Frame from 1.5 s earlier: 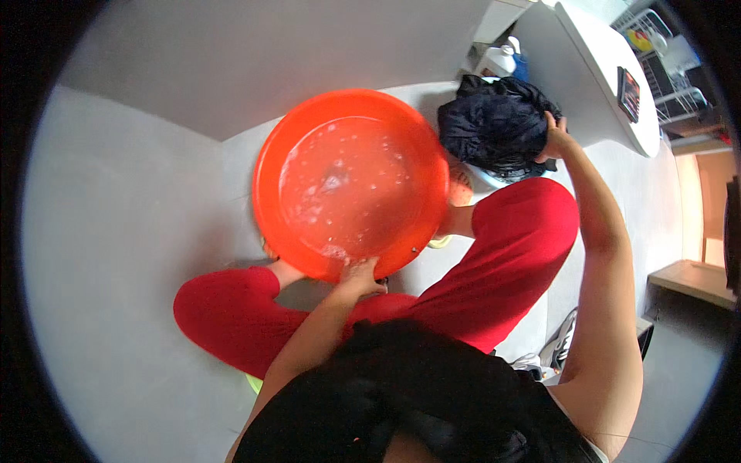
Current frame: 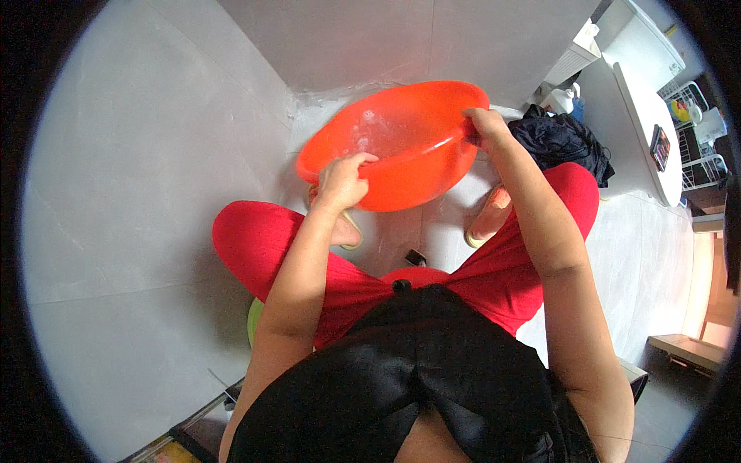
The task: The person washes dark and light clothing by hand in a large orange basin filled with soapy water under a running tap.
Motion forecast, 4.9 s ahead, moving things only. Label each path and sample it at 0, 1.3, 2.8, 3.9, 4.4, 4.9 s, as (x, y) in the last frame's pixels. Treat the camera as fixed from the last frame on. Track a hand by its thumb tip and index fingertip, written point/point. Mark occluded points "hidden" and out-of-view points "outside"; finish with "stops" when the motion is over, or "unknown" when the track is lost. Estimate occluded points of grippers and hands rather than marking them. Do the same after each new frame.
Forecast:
large orange basin: (394, 146) (397, 136) (411, 84) (373, 133) (389, 138) (394, 139)
left hand: (361, 180)/(374, 162) (384, 194)/(387, 166) (393, 186)/(402, 189) (352, 191)/(344, 191) (369, 196)/(365, 195) (376, 193)/(375, 192)
right hand: (463, 109)/(462, 112) (473, 112)/(473, 118) (332, 68)/(343, 61) (467, 150)/(475, 147) unknown

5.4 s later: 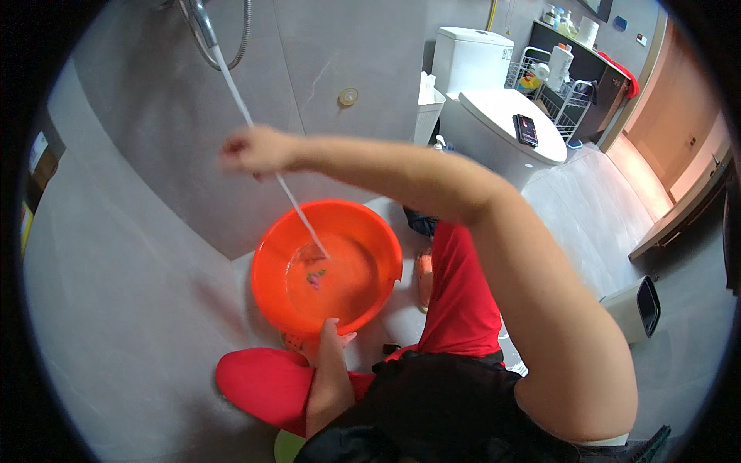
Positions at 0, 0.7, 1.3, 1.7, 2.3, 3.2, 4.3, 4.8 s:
large orange basin: (326, 269) (332, 267) (338, 272) (346, 271) (352, 267) stops
navy garment: (420, 220) (420, 220) (420, 220) (420, 220) (420, 220) (446, 178) (353, 269) (356, 254)
left hand: (338, 316)/(337, 319) (332, 320)/(329, 323) (350, 333)/(348, 334) (344, 339)/(341, 338) (336, 245)/(308, 216) (318, 237)/(301, 219) (342, 268)/(320, 249) (322, 274)/(314, 255)
right hand: (226, 167)/(230, 158) (382, 273)/(382, 264) (384, 283)/(379, 272) (377, 289)/(375, 278) (399, 264)/(395, 247) (480, 180)/(476, 162) (372, 273)/(376, 258) (380, 258)/(379, 245)

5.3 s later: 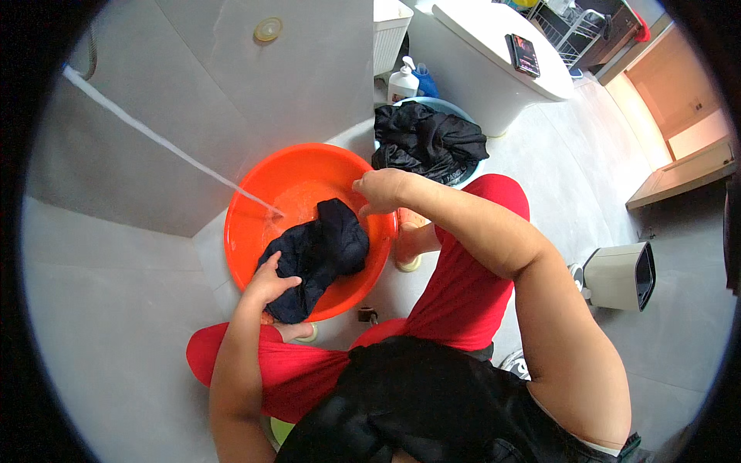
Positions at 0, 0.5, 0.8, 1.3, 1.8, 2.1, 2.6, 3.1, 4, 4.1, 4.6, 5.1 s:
navy garment: (315, 257) (320, 250) (317, 251) (267, 259) stops
plain black garment: (428, 139) (412, 138) (416, 139) (422, 126) (292, 183) (343, 256) (337, 268) (337, 268) (337, 268) hidden hidden hidden
black garment with white lettering: hidden hidden hidden (384, 177) (384, 177) (384, 177) (409, 147) (421, 127) (295, 234) (311, 261) (318, 252) (324, 242)
left hand: (298, 281)/(277, 254) (299, 260)/(282, 235) (291, 257)/(277, 233) (288, 240)/(267, 212) (206, 225)/(181, 222) (233, 232)/(209, 220) (264, 236)/(244, 216) (264, 230)/(249, 212) (222, 224)/(204, 217) (239, 225)/(219, 215) (347, 248)/(316, 213) (366, 252)/(338, 220)
right hand: (363, 217)/(361, 191) (422, 143)/(429, 96) (433, 151)/(440, 110) (444, 106)/(445, 91) (343, 177)/(325, 145) (371, 277)/(361, 262) (426, 188)/(405, 144) (443, 128)/(440, 116) (332, 224)/(334, 200) (333, 260)/(346, 240) (369, 205)/(356, 175) (420, 181)/(434, 144)

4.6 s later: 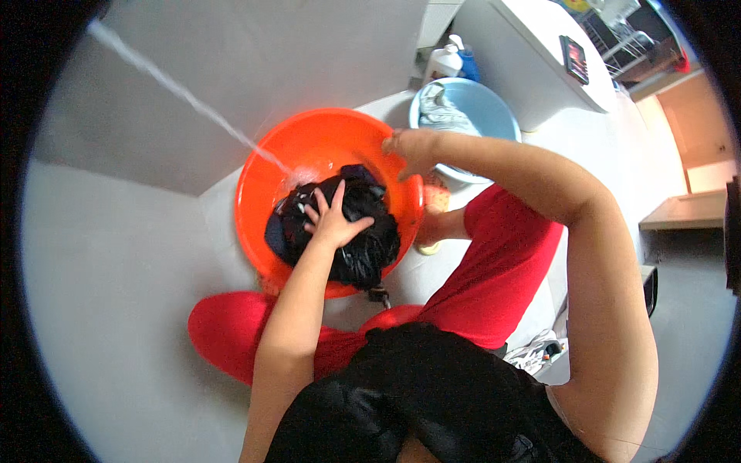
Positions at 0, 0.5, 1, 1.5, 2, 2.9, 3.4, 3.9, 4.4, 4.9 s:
black garment with white lettering: (342, 228) (345, 216) (347, 222) (345, 188) stops
light grey garment: (442, 112) (449, 133) (470, 107) (502, 42) (434, 66) (332, 248) (329, 245) (327, 249) (329, 238) (333, 250)
white garment with blue trim: hidden hidden hidden (461, 145) (461, 145) (461, 145) (461, 145) (448, 157) (486, 87) (374, 143)
left hand: (369, 226)/(340, 184) (386, 232)/(360, 194) (387, 226)/(361, 190) (365, 212)/(324, 179) (409, 78)/(420, 75) (340, 226)/(312, 197) (354, 251)/(331, 225) (345, 258)/(328, 227) (351, 229)/(328, 211) (290, 150)/(345, 138)
right hand: (401, 184)/(390, 150) (449, 165)/(468, 129) (485, 127)/(493, 110) (529, 30)/outside unknown

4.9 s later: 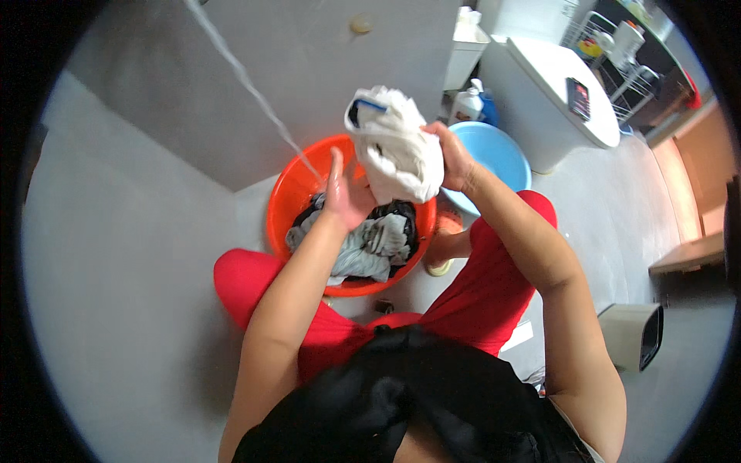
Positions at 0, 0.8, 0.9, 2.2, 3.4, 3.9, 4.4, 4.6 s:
white garment with blue trim: (394, 145) (337, 175) (329, 168) (338, 170) (368, 217) (368, 216) (385, 219) (383, 224)
left hand: (330, 148)/(374, 150) (301, 178)/(301, 170) (267, 173)/(276, 171) (274, 164)/(283, 160) (360, 240)/(351, 243) (349, 233)/(347, 230) (394, 269)/(399, 234) (383, 261)/(386, 243)
right hand: (422, 126)/(392, 135) (367, 157)/(367, 166) (384, 144)/(382, 157) (371, 137)/(361, 131) (392, 259)/(388, 254) (392, 250)/(373, 229) (527, 171)/(530, 179) (505, 218)/(504, 228)

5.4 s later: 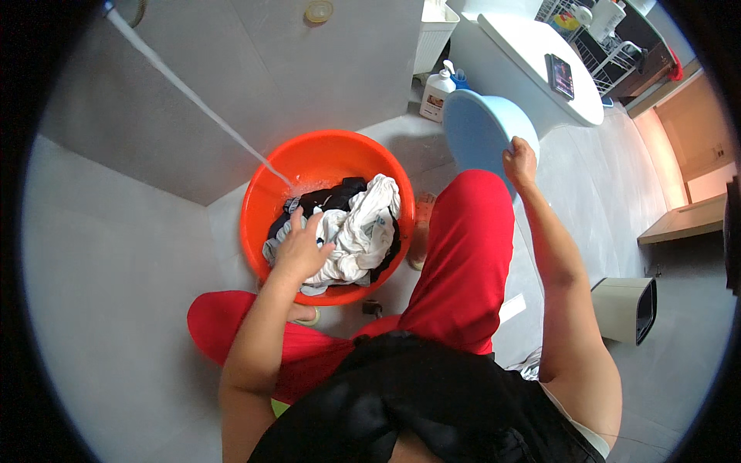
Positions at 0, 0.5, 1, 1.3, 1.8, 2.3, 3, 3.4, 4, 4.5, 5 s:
light blue basin: (489, 139) (474, 95) (308, 136) (291, 161) (258, 188) (304, 155) (295, 181) (301, 144) (425, 103) (447, 129) (465, 131)
left hand: (329, 248)/(317, 213) (285, 225)/(263, 188) (235, 201)/(211, 194) (230, 206)/(228, 209) (185, 225)/(175, 211) (172, 204)/(163, 199) (177, 202)/(170, 193) (174, 201)/(169, 195) (198, 188)/(191, 178) (214, 189)/(206, 181) (224, 190)/(215, 180)
right hand: (509, 150)/(514, 150) (515, 100)/(519, 98) (384, 109)/(387, 98) (356, 136)/(363, 129) (328, 188)/(328, 190) (376, 145)/(380, 149) (373, 165)/(376, 170) (386, 137)/(390, 141) (503, 101)/(506, 102) (466, 99)/(464, 93) (511, 126)/(515, 119)

